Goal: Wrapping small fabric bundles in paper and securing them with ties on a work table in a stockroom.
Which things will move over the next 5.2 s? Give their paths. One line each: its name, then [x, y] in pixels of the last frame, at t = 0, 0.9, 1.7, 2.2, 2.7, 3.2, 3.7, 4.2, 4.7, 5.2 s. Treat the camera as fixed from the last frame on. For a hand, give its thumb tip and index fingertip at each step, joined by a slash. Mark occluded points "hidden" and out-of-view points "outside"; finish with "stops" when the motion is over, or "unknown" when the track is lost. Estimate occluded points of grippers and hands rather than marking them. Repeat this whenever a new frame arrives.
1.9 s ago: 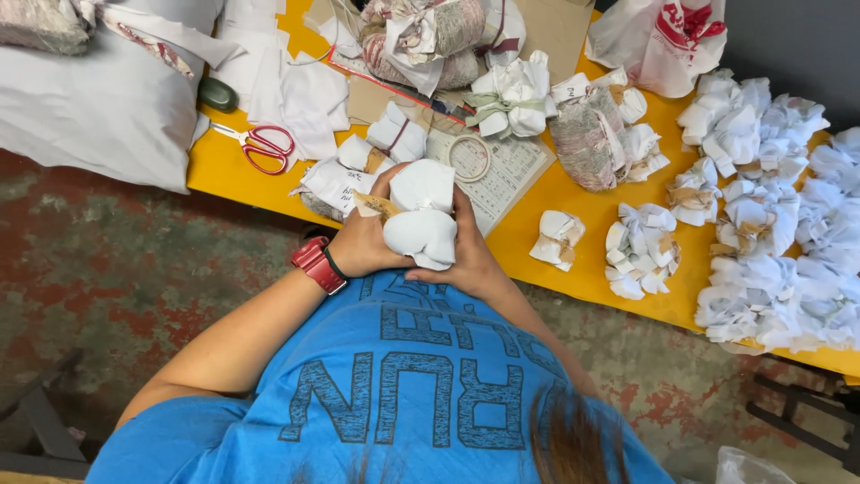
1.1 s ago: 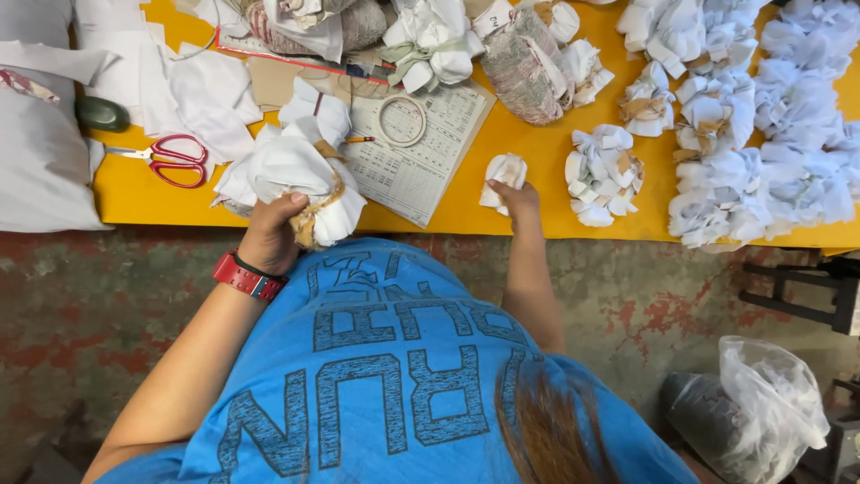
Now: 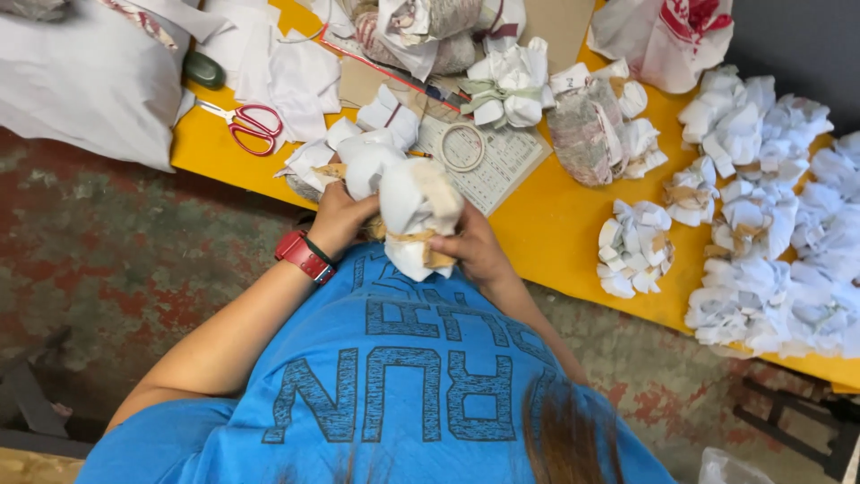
pair of white fabric bundles with tan ties: [365, 172] [244, 184] outside outside outside outside [22, 20] [43, 34] [42, 56] outside
white fabric bundle with tan tie: [421, 215] [246, 209] outside outside outside outside outside outside outside outside
left hand: [399, 186]/[379, 174] [193, 219]/[172, 165] outside outside outside outside outside outside outside outside
right hand: [430, 242]/[433, 185] [267, 232]/[263, 170] outside outside outside outside outside [4, 16]/outside outside outside

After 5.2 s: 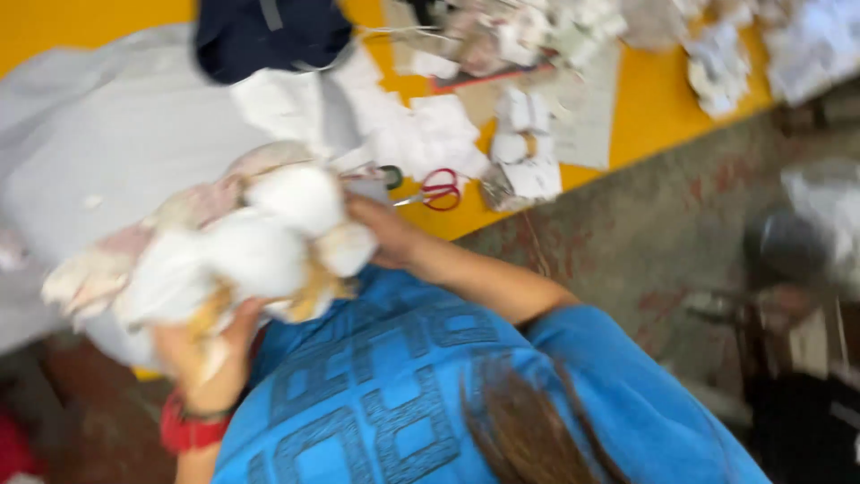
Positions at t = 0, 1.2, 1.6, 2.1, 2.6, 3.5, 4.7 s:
pair of white fabric bundles with tan ties: [215, 276] [166, 244] [183, 242] [178, 245] [178, 245] hidden hidden
white fabric bundle with tan tie: [312, 218] [263, 197] [266, 196] [271, 202] [271, 202] hidden hidden
white fabric bundle with maroon tie: [521, 110] [521, 110] [521, 110] [521, 110] [530, 117] [576, 103] [601, 120]
left hand: [260, 298]/[180, 267] [195, 271]/[55, 250] [155, 281]/[10, 267] [181, 302]/[176, 286] [448, 218]/[447, 218] [594, 177]/[591, 157] [520, 140]/[509, 118]
right hand: [322, 221]/[298, 205] [288, 206]/[288, 160] [304, 201]/[299, 160] [364, 217]/[362, 201] [564, 129]/[558, 100] [587, 97]/[580, 78] [598, 127]/[582, 105]

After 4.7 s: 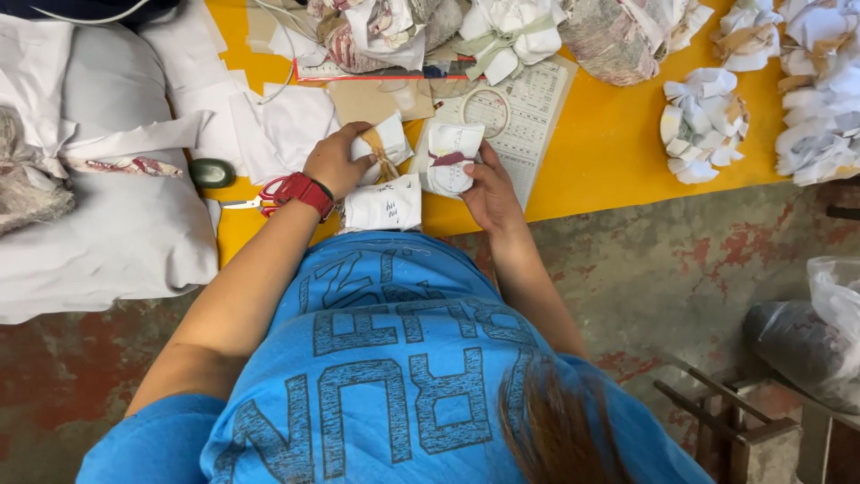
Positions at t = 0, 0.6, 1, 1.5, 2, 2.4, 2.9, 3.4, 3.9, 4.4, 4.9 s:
white fabric bundle with maroon tie: [453, 157] [447, 162] [441, 165] [405, 199] stops
small white fabric bundle with tan tie: [382, 147] [373, 142] [372, 107] [396, 134] [398, 141] [396, 147] [403, 149] [400, 142] [362, 149] [279, 141] [247, 158]
gray patterned bundle with paper label: [383, 206] [383, 206] [383, 206] [383, 206] [383, 206] [383, 206] [383, 206] [383, 206] [383, 206] [375, 207] [360, 215]
left hand: [375, 157]/[370, 127] [366, 140]/[355, 121] [366, 120]/[346, 92] [387, 149]/[368, 116] [388, 155]/[369, 133] [390, 164]/[367, 143] [399, 174]/[376, 149] [386, 152]/[373, 118] [333, 151]/[330, 129] [242, 153]/[253, 142] [204, 172]/[222, 165]
right hand: [463, 164]/[467, 131] [460, 171]/[468, 133] [451, 174]/[475, 130] [408, 151]/[436, 88] [421, 143]/[424, 111] [421, 151]/[418, 122] [424, 162]/[425, 122] [429, 153]/[432, 108] [441, 171]/[476, 141] [417, 155]/[422, 146] [392, 247]/[385, 183]

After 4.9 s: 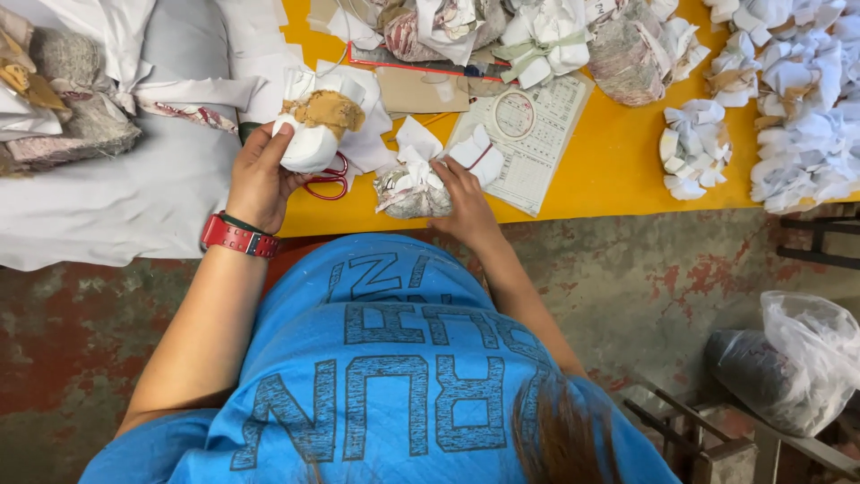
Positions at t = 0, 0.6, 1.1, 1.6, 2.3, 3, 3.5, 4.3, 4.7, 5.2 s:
white fabric bundle with maroon tie: [476, 159] [476, 159] [476, 159] [487, 159] [420, 171] [391, 179] [392, 180] [398, 166] [432, 149] [458, 127]
small white fabric bundle with tan tie: [321, 118] [356, 133] [418, 179] [411, 169] hidden hidden hidden hidden [376, 162] [397, 173]
left hand: [285, 124]/[293, 124] [325, 130]/[330, 123] [408, 165]/[407, 147] [397, 154]/[401, 141] [395, 196]/[392, 141] [392, 210]/[388, 135] [397, 196]/[399, 145] [386, 216]/[376, 135] [399, 219]/[383, 131] [399, 210]/[384, 127]
right hand: [429, 225]/[433, 162] [418, 173]/[424, 159] [467, 164]/[465, 149] [459, 179]/[496, 143] [427, 201]/[435, 133] [416, 210]/[432, 130] [420, 199]/[434, 143] [408, 219]/[434, 139] [413, 219]/[439, 135] [448, 175]/[470, 118]

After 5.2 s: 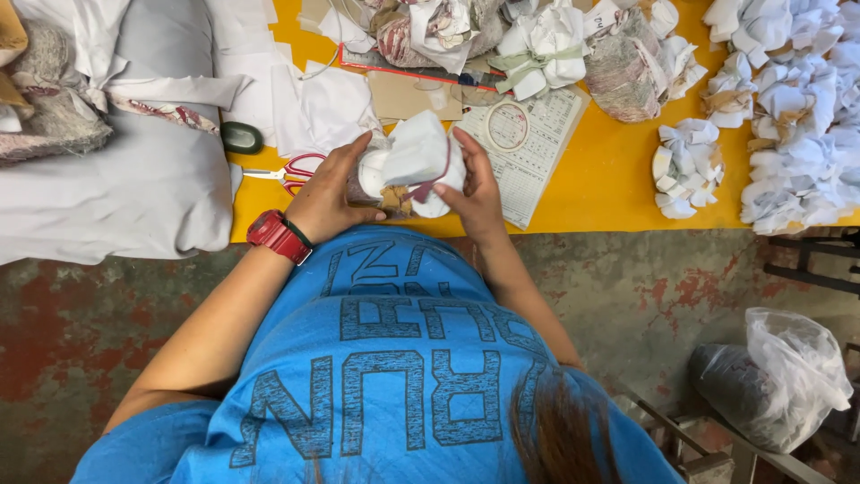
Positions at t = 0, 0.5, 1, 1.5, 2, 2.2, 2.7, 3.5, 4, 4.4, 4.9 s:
white fabric bundle with maroon tie: [425, 161] [493, 141] [482, 159] [486, 171] stops
small white fabric bundle with tan tie: [382, 181] [397, 180] [402, 183] [402, 180] [407, 187] stops
left hand: [382, 220]/[370, 133] [374, 189]/[374, 152] [392, 197]/[385, 178] [392, 157]/[395, 155] [403, 191]/[399, 169] [403, 190]/[397, 174] [398, 194]/[393, 171] [397, 169]/[391, 167] [396, 175]/[393, 172] [397, 175]/[393, 172] [402, 182]/[399, 179]
right hand: [433, 187]/[459, 129] [514, 150]/[484, 145] [487, 164]/[511, 151] [408, 193]/[422, 184] [430, 173]/[431, 163] [439, 170]/[440, 157] [445, 151]/[444, 141] [421, 165]/[419, 160] [403, 172]/[402, 166] [403, 177]/[401, 169] [403, 183]/[402, 174]

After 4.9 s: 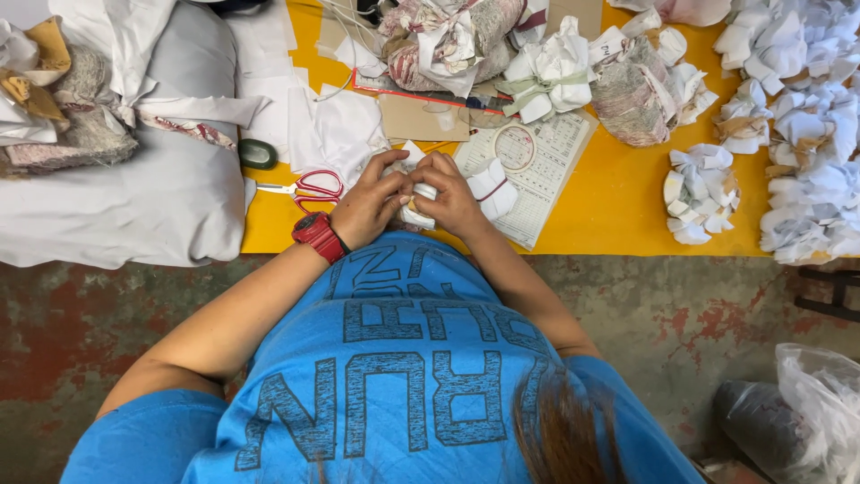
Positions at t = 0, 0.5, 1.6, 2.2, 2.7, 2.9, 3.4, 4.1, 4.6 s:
left hand: [409, 196]/[406, 193] [413, 201]/[407, 199] [408, 197]/[406, 193] [413, 201]/[407, 199] [410, 205]/[403, 202] [403, 189]/[399, 209] [399, 220]/[398, 193] [392, 196]/[399, 192] [394, 204]/[402, 193]
right hand: [411, 197]/[409, 188] [409, 195]/[412, 188] [409, 192]/[409, 183] [404, 192]/[408, 184] [406, 194]/[408, 184] [408, 191]/[408, 184] [401, 197]/[405, 181] [406, 203]/[410, 201] [430, 211]/[421, 199]

